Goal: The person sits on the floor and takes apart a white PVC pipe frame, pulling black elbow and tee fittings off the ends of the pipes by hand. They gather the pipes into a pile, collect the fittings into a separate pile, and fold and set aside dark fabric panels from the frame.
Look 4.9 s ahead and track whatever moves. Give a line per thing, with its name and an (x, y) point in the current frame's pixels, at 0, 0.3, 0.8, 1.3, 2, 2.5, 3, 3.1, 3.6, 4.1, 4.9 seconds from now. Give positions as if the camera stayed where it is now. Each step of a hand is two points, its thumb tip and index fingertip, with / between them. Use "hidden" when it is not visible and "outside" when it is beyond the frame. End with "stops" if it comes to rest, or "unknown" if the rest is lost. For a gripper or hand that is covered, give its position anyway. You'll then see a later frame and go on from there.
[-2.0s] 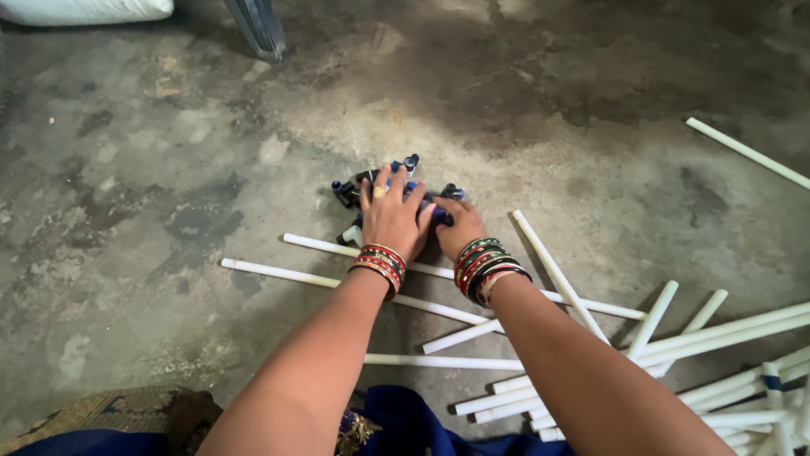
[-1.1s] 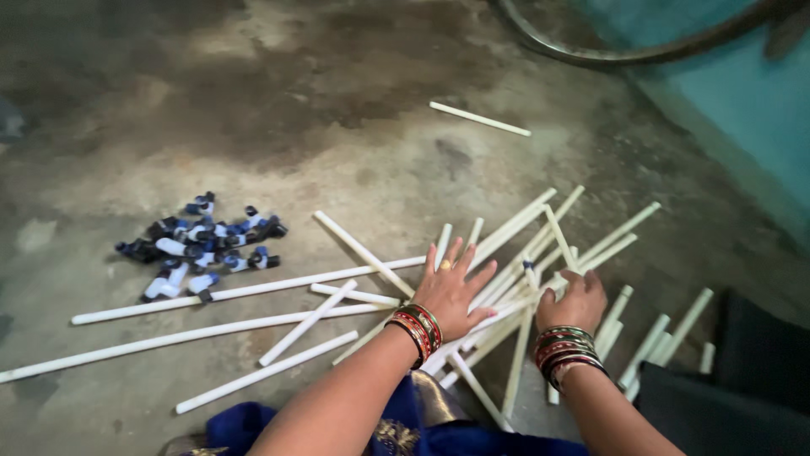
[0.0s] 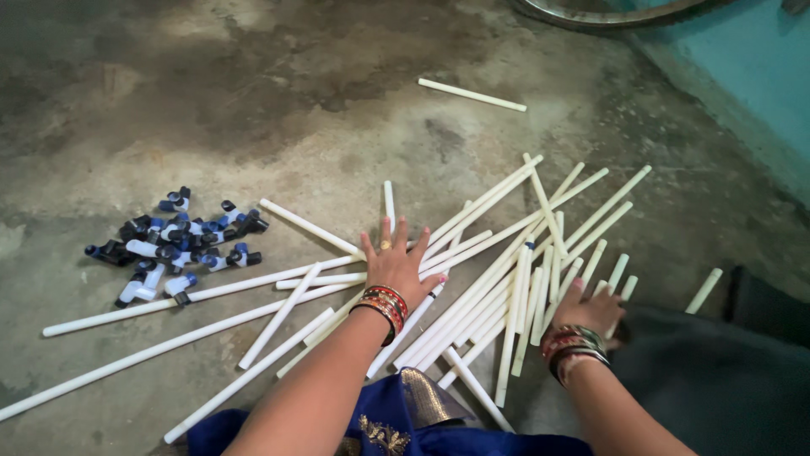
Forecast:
dark fabric panels: (715, 374) (752, 378) outside (807, 377) (724, 347) (724, 347) (724, 347) (724, 347) (769, 353) (651, 273) outside
bunch of white PVC pipes: (481, 279) (472, 274) (483, 274) (482, 274) (487, 266) (453, 224) (447, 213) (437, 217) (427, 256) stops
left hand: (446, 279)/(427, 228) (504, 323)/(506, 265) (498, 335)/(498, 282) (499, 336)/(499, 283) (509, 383)/(529, 345) (467, 311)/(477, 283) (483, 287)/(482, 262) (487, 287)/(485, 259) (593, 346)/(582, 262) (524, 256)/(506, 216) (679, 132)/(634, 106)
right hand: (573, 281)/(599, 289) (622, 338)/(636, 361) (688, 366)/(709, 380) (668, 356)/(687, 361) (572, 291)/(591, 255) (506, 249)/(509, 211) (572, 287)/(621, 252) (586, 329)/(665, 312) (626, 236)/(624, 235) (798, 335)/(791, 329) (705, 161)/(679, 135)

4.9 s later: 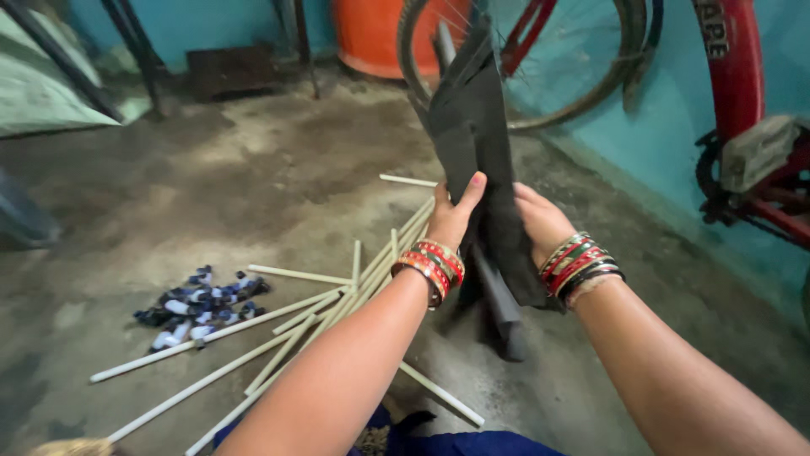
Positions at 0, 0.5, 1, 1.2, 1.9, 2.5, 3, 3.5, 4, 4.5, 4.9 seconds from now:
long white PVC pipe: (218, 334) (218, 334) (218, 334) (218, 334) (218, 334) (218, 334) (218, 334) (218, 334) (218, 334) (269, 324) (272, 328)
dark fabric panels: (483, 177) (332, 152) (199, 142) (171, 151) (65, 194) outside outside stops
bunch of white PVC pipes: (373, 272) (373, 272) (373, 272) (373, 272) (373, 272) (373, 272) (373, 272) (376, 287) (381, 285) (411, 292) (429, 293)
left hand: (484, 185)/(470, 175) (314, 136)/(280, 103) (172, 138)/(120, 111) (149, 158)/(91, 153) (18, 203)/outside outside (38, 310)/outside (236, 367)/(244, 336) (245, 350)/(258, 341) (226, 337)/(236, 323) (225, 339)/(240, 324)
right hand: (510, 200)/(496, 188) (428, 215)/(413, 206) (391, 243)/(383, 232) (354, 256)/(345, 245) (298, 244)/(289, 239) (219, 277)/(215, 276) (292, 297)/(290, 280) (304, 346)/(298, 298) (314, 341)/(318, 304) (371, 319)/(366, 296) (399, 323)/(388, 301)

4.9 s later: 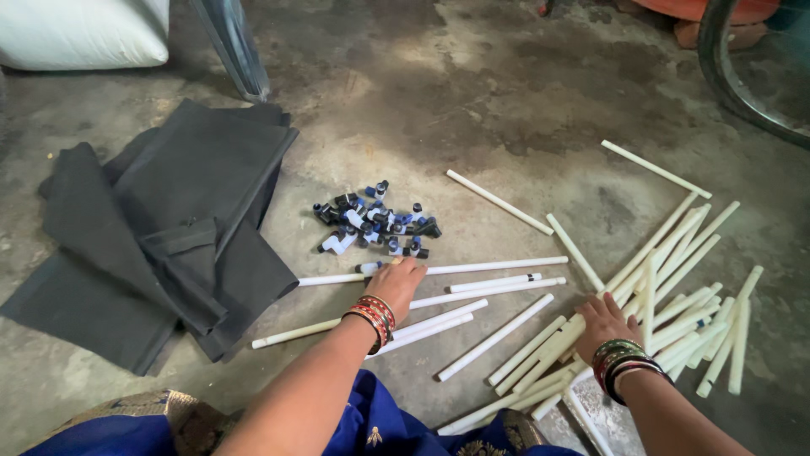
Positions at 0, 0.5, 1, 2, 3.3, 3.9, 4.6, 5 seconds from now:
long white PVC pipe: (428, 270) (428, 276) (435, 275) (549, 276) (610, 303) (676, 289) (717, 323) (684, 318)
black and blue pipe fitting: hidden hidden hidden hidden (420, 222) (432, 207) (433, 207) (417, 214)
left hand: (408, 284)/(425, 272) (402, 282)/(407, 278) (411, 280)/(420, 273) (434, 267)/(422, 262) (424, 235)/(426, 230) (422, 205)/(426, 192) (415, 203)/(423, 188) (402, 201)/(410, 191)
right hand: (589, 340)/(579, 305) (581, 334)/(570, 305) (543, 300)/(538, 264) (543, 278)/(548, 269) (547, 279)/(548, 265) (601, 266)/(602, 246) (622, 287)/(626, 262) (601, 289)/(600, 265)

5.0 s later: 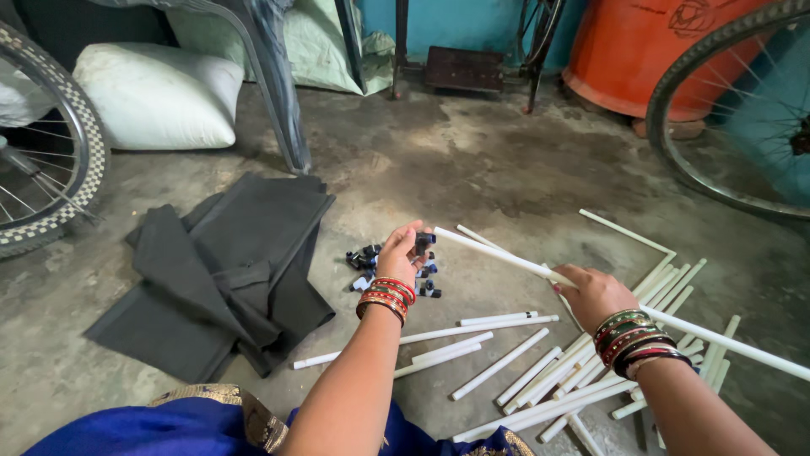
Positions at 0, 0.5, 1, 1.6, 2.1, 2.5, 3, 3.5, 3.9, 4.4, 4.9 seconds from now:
long white PVC pipe: (610, 296) (606, 302) (611, 301) (613, 300) (613, 298) (613, 297) (611, 303) (611, 293) (615, 294) (622, 317) (627, 316)
black and blue pipe fitting: (423, 241) (422, 237) (425, 237) (427, 239) (428, 239) (429, 241) (428, 246) (421, 253) (423, 242) (435, 249) (446, 244)
left hand: (412, 230)/(418, 224) (411, 230)/(417, 220) (416, 233)/(423, 222) (418, 237)/(426, 225) (419, 236)/(426, 224) (421, 237)/(429, 226) (421, 238)/(435, 228) (418, 232)/(423, 249) (425, 222)/(426, 238) (438, 227)/(434, 242) (447, 221)/(446, 238)
right hand: (557, 286)/(557, 272) (555, 289)/(553, 277) (559, 291)/(558, 278) (559, 291)/(557, 276) (560, 289)/(559, 275) (562, 291)/(559, 276) (552, 290)/(557, 278) (545, 284)/(551, 274) (547, 281)/(555, 273) (550, 292)/(554, 306) (550, 283)/(549, 291)

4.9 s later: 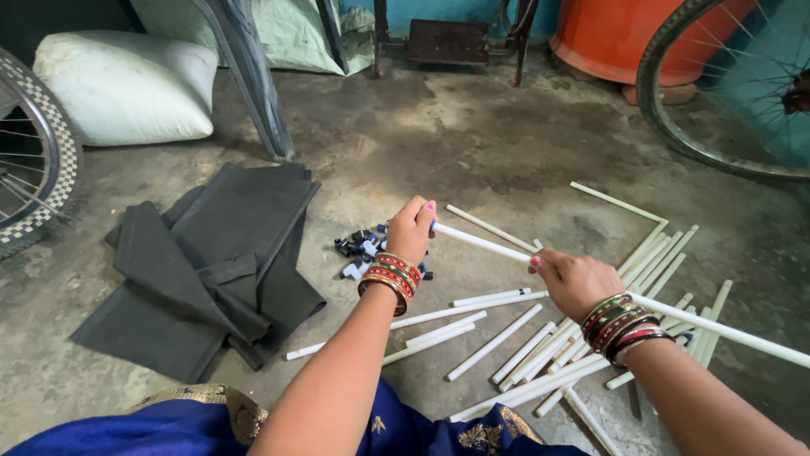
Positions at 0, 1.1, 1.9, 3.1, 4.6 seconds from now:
long white PVC pipe: (615, 291) (617, 284) (620, 294) (560, 256) (506, 252)
black and blue pipe fitting: (430, 227) (430, 230) (437, 224) (360, 232) (323, 187)
left hand: (431, 203)/(431, 221) (430, 207)/(430, 222) (434, 199)/(439, 214) (353, 210)/(358, 223) (430, 220)/(433, 220)
right hand: (537, 261)/(537, 270) (543, 259)/(541, 275) (529, 257)/(529, 271) (561, 263)/(576, 258) (520, 267)/(536, 257)

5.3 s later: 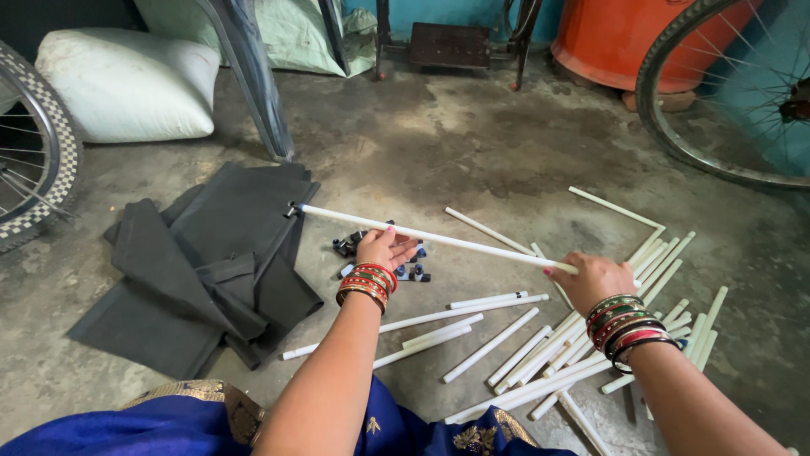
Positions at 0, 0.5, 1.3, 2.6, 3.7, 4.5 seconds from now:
long white PVC pipe: (471, 247) (474, 249) (472, 254) (474, 268) (586, 311) (606, 302)
black and blue pipe fitting: (294, 209) (305, 212) (301, 216) (307, 231) (396, 236) (400, 250)
left hand: (391, 226)/(394, 230) (382, 233)/(382, 234) (375, 233)/(377, 236) (363, 238)/(367, 241) (430, 249)/(432, 253) (403, 245)/(405, 245)
right hand: (547, 270)/(564, 269) (551, 274)/(569, 276) (550, 279)/(569, 276) (558, 299)/(576, 300) (537, 292)/(536, 290) (560, 292)/(562, 291)

